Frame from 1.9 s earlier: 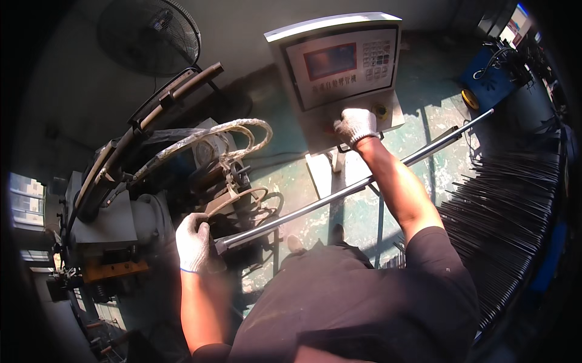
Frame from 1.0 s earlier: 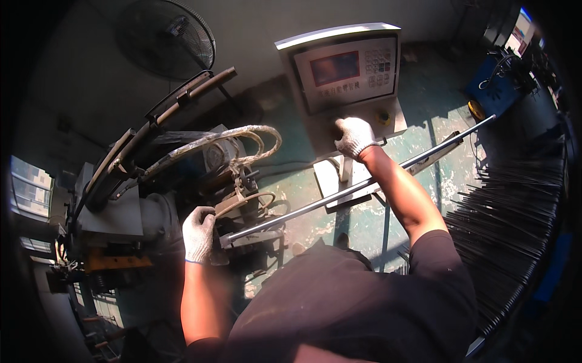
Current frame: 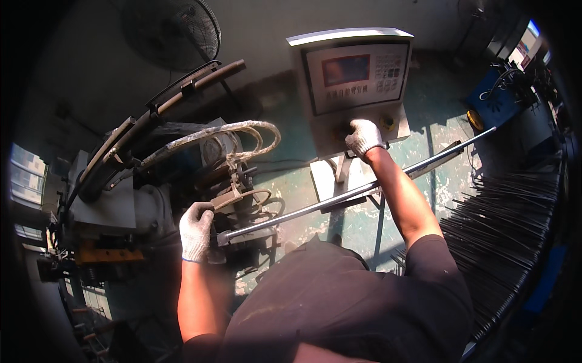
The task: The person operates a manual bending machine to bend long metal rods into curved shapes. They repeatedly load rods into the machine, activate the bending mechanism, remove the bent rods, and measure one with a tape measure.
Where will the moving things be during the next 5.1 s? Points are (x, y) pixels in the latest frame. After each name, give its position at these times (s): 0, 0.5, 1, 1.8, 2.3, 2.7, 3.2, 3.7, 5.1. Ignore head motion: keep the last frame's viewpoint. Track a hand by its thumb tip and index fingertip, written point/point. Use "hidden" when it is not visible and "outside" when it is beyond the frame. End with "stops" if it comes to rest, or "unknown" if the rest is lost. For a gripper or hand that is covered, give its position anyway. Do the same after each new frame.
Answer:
right hand: (351, 135)/(351, 130) (353, 133)/(351, 128) (354, 136)/(358, 137) (348, 134)/(353, 133) (355, 139)/(366, 137) (393, 141)/(401, 142) (399, 135)/(404, 115) stops

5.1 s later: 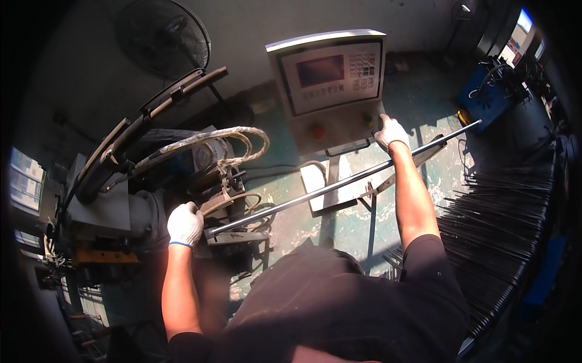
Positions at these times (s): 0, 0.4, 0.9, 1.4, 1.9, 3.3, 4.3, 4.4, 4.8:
right hand: (380, 131)/(383, 115) (331, 139)/(324, 133) (331, 134)/(336, 134) (338, 134)/(340, 132) (338, 133)/(340, 132) (328, 132)/(330, 132) (330, 135)/(329, 133) (328, 135)/(327, 135) (330, 137)/(334, 136)

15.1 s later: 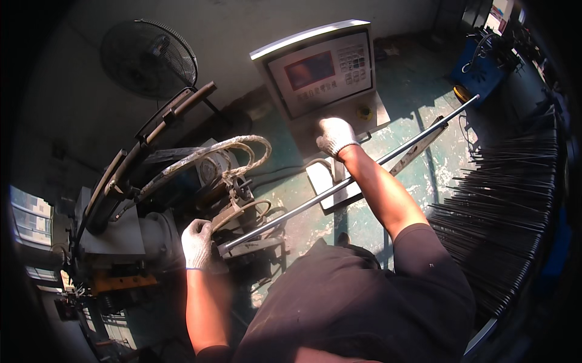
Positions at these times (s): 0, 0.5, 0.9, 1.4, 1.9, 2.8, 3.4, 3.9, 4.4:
left hand: (208, 224)/(211, 226) (209, 224)/(210, 226) (208, 224)/(210, 227) (210, 225)/(211, 226) (214, 223)/(211, 224) (286, 146)/(287, 147) (297, 138)/(302, 138) (309, 139)/(309, 136) (307, 136)/(309, 137)
right hand: (321, 137)/(324, 130) (325, 138)/(325, 134) (323, 139)/(324, 133) (332, 135)/(335, 135) (334, 130)/(336, 127) (331, 141)/(330, 133) (331, 142)/(331, 139) (332, 132)/(340, 131) (330, 137)/(331, 137)

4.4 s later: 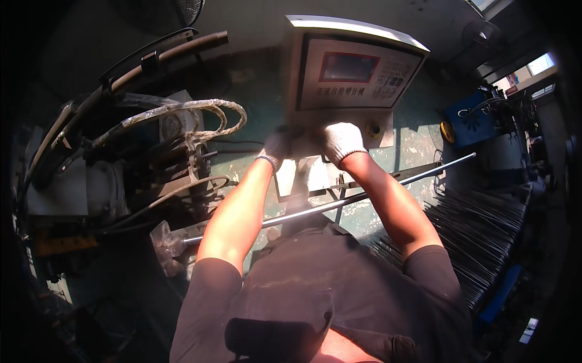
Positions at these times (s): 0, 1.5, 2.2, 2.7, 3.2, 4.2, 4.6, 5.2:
red emergency stop knob: hidden hidden hidden hidden hidden (328, 134) (343, 128) (341, 131)
left hand: (299, 128)/(299, 127) (309, 120)/(302, 121) (310, 125)/(301, 127) (304, 130)/(301, 133) (298, 130)/(296, 134) (306, 128)/(304, 134) (307, 125)/(304, 124) (311, 124)/(302, 122)
right hand: (327, 140)/(326, 139) (334, 130)/(337, 129) (329, 133)/(334, 130) (334, 141)/(339, 141) (327, 134)/(336, 134) (334, 138)/(344, 134) (348, 134)/(355, 133) (348, 130)/(355, 127)

